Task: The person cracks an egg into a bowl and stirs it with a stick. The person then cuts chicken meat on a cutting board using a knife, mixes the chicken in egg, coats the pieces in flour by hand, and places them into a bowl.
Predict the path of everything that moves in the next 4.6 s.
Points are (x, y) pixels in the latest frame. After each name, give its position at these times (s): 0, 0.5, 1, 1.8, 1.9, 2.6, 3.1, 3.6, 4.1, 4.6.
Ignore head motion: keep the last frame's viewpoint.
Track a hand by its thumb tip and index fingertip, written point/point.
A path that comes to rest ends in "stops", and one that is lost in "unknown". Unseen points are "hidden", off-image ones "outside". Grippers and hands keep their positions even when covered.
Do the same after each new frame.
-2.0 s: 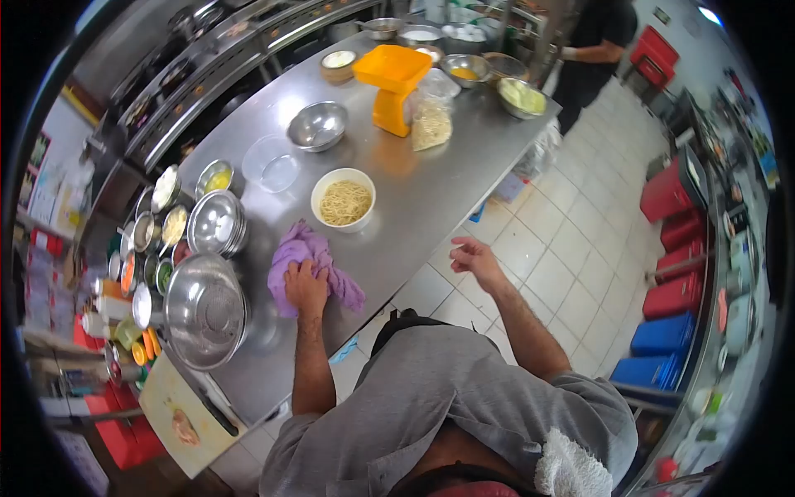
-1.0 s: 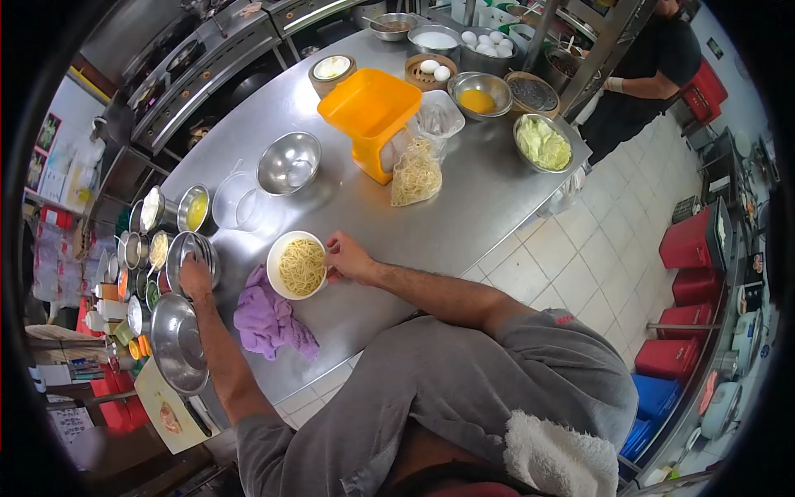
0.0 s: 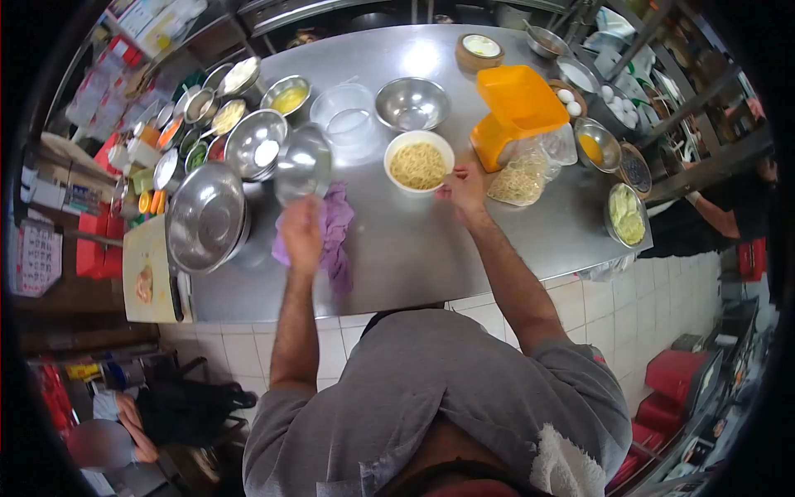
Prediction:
small steel bowl: (303, 165) (388, 237) stops
left hand: (317, 206)/(315, 201) (381, 281)/(389, 270) (381, 280)/(387, 270) (181, 265)/(179, 261) (176, 272)/(172, 267) (182, 269)/(187, 269) (263, 290)/(269, 294) (329, 276)/(329, 279) (519, 146)/(494, 122) (471, 116)/(461, 99)
right hand: (443, 176)/(452, 166) (406, 226)/(403, 221) (413, 213)/(410, 206) (248, 211)/(249, 205) (235, 211)/(235, 199) (291, 210)/(295, 194) (553, 90)/(558, 80) (625, 114)/(629, 111) (625, 115)/(631, 111) (650, 117)/(648, 107)

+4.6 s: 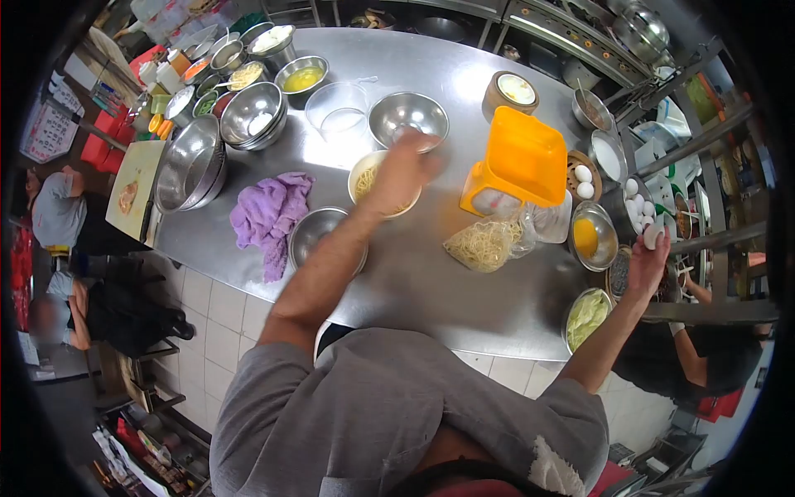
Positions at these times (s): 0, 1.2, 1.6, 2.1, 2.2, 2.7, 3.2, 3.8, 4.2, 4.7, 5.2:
small steel bowl: (409, 121) (271, 74) (253, 113) stops
white egg: (653, 236) (434, 320) (364, 316) (360, 333) (362, 331) (364, 334) (339, 297) (323, 237) (325, 240) (280, 211) (267, 237)
left hand: (438, 163)/(436, 141) (265, 103)/(270, 106) (269, 181)/(270, 176) (258, 257)/(262, 241) (256, 260)/(260, 244) (264, 255)/(265, 240) (278, 270)/(292, 254) (313, 248)/(325, 230) (315, 252)/(325, 231) (278, 230)/(277, 198) (282, 245)/(281, 233)
right hand: (659, 237)/(663, 224) (420, 328)/(444, 305) (354, 324)/(372, 306) (351, 334)/(373, 331) (353, 334)/(376, 331) (359, 338)/(380, 333) (350, 304)/(353, 291) (321, 249)/(334, 229) (329, 251)/(338, 232) (314, 243)/(326, 216) (320, 238)/(325, 226)

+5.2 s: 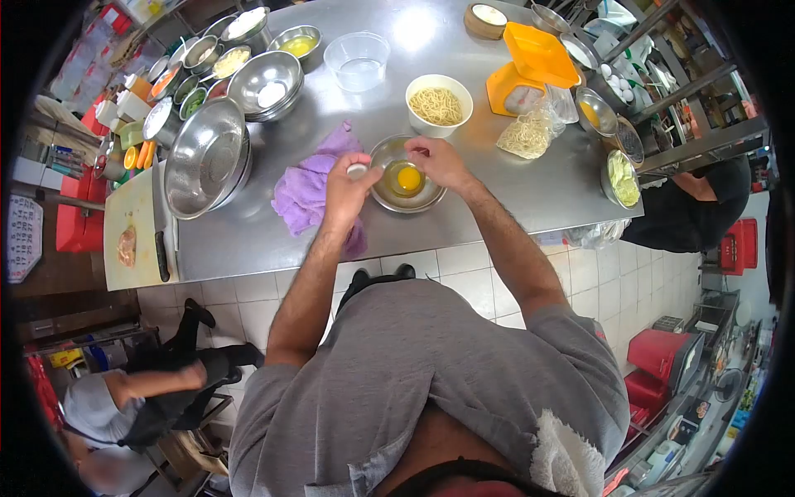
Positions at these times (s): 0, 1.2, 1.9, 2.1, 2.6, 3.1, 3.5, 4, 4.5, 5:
small steel bowl: (407, 175) (404, 177) (397, 179) (417, 174) (584, 159) (627, 112) (624, 103) (621, 107) (622, 99) (619, 108)
white egg: (356, 171) (368, 205) (358, 208) (374, 200) (541, 169) (606, 119) (603, 111) stops
egg yolk: (409, 179) (409, 179) (393, 182) (423, 168) (587, 159) (623, 108) (621, 100) (636, 88) (625, 100) (614, 100)
left hand: (380, 171)/(370, 163) (379, 190)/(374, 190) (369, 194)/(365, 192) (385, 185)/(382, 183) (555, 159)/(550, 157) (614, 112)/(608, 108) (612, 104)/(604, 100) (606, 108)/(599, 104) (608, 99)/(601, 97) (608, 109)/(599, 103)
right hand: (410, 156)/(406, 147) (385, 169)/(392, 183) (391, 160)/(384, 180) (422, 148)/(415, 162) (579, 142)/(572, 146) (619, 96)/(613, 98) (616, 88)/(612, 90) (630, 70)/(626, 72) (618, 85)/(614, 86) (610, 87)/(606, 86)

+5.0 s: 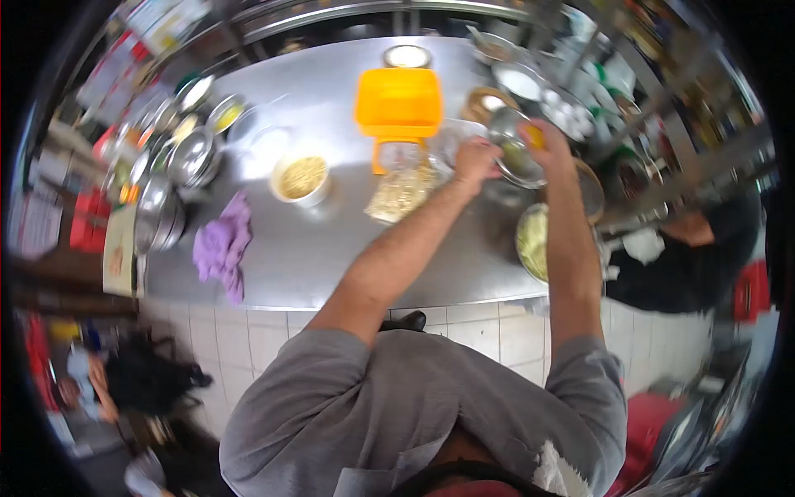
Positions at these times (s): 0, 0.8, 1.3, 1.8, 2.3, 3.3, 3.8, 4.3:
small steel bowl: (518, 147) (508, 140) (387, 67) (191, 104) (197, 105) (255, 223) (269, 230) (269, 230)
white egg: (483, 156) (479, 163) (348, 107) (180, 130) hidden hidden (194, 268) (152, 278)
egg yolk: (534, 135) (531, 142) (412, 56) (212, 93) (204, 96) (261, 233) stops
left hand: (502, 151)/(494, 145) (486, 147)/(481, 146) (352, 82)/(358, 85) (176, 118)/(180, 117) (185, 110)/(184, 110) (227, 234)/(228, 234) (189, 254)/(194, 251) (155, 285)/(155, 270)
right hand: (529, 119)/(524, 119) (521, 123)/(517, 127) (387, 44)/(384, 49) (200, 88)/(201, 92) (195, 91)/(194, 97) (229, 221)/(235, 214) (186, 239)/(184, 223) (199, 234)/(210, 222)

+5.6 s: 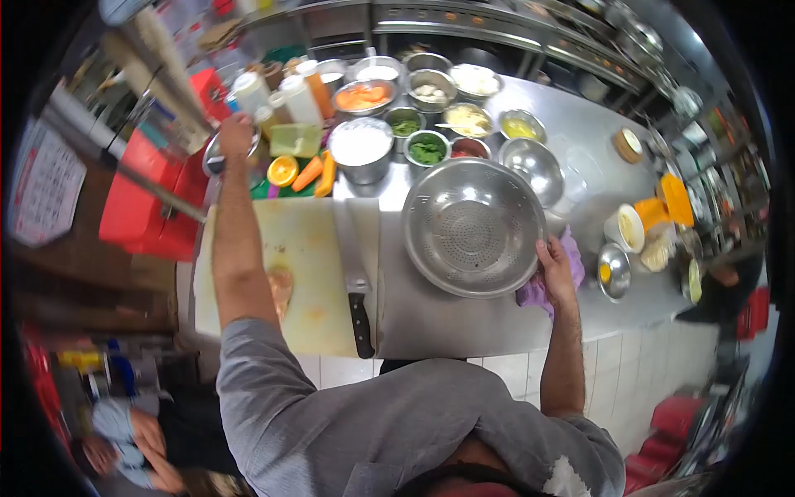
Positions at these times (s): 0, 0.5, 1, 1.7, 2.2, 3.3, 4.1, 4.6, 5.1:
wooden stick: hidden hidden (541, 224) (616, 295) (620, 293) (615, 312) (617, 309) (616, 299) (624, 308)
left hand: (244, 117)/(244, 113) (249, 110)/(248, 109) (468, 167)/(466, 149) (606, 302)/(608, 282) (600, 300)/(604, 289) stops
right hand: (540, 242)/(537, 236) (576, 291)/(575, 286) (577, 272)/(598, 249) (627, 305)/(621, 301) (631, 309)/(626, 298) (629, 324)/(622, 319) (632, 320)/(625, 316) (629, 310)/(625, 303) (638, 319)/(634, 311)

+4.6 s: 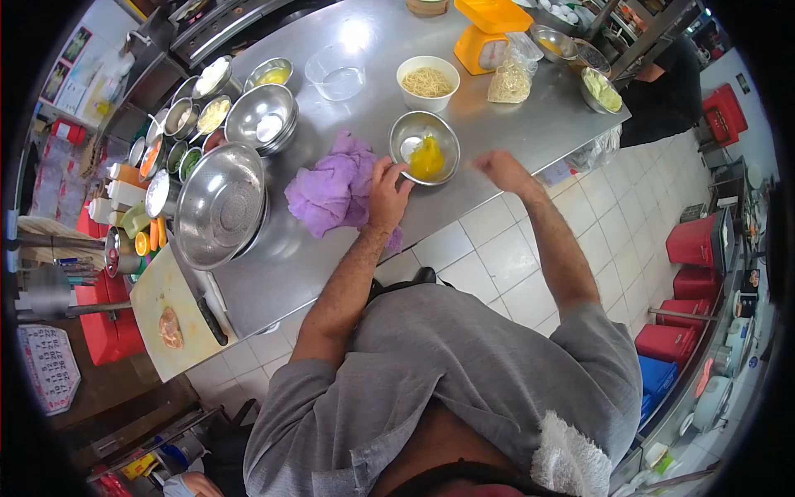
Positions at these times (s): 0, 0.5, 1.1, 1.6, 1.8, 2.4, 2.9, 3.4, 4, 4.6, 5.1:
purple cloth: (332, 189) (332, 189) (332, 189) (332, 189) (332, 189) (330, 186) (325, 232) (282, 220) (286, 233) stops
small steel bowl: (425, 148) (420, 147) (394, 145) stops
wooden stick: (457, 164) (454, 170) (445, 160) (203, 253) (93, 279) (187, 276) (289, 271) (84, 285) (105, 260) stops
black-handled knife: (200, 297) (200, 297) (200, 297) (200, 297) (200, 297) (200, 297) (200, 297) (200, 297) (192, 285) (208, 293) (182, 306)
piece of raw chicken: (170, 327) (170, 327) (170, 327) (170, 327) (170, 327) (170, 327) (170, 327) (170, 327) (170, 327) (175, 339) (149, 355)
left hand: (411, 186)/(407, 170) (409, 183)/(402, 169) (373, 184)/(357, 166) (155, 279)/(157, 270) (88, 282)/(89, 276) (88, 240)/(90, 233) (304, 267)/(305, 263) (72, 298)/(71, 296) (133, 312)/(131, 306) (164, 342)/(163, 340) (139, 359)/(140, 361)
right hand: (483, 166)/(472, 162) (483, 174)/(471, 167) (456, 194)/(449, 186) (223, 280)/(216, 265) (226, 275)/(218, 254) (316, 208)/(323, 177) (324, 240)/(329, 220) (269, 257)/(260, 233) (196, 333)/(184, 307) (218, 339)/(213, 319) (192, 346)/(186, 330)

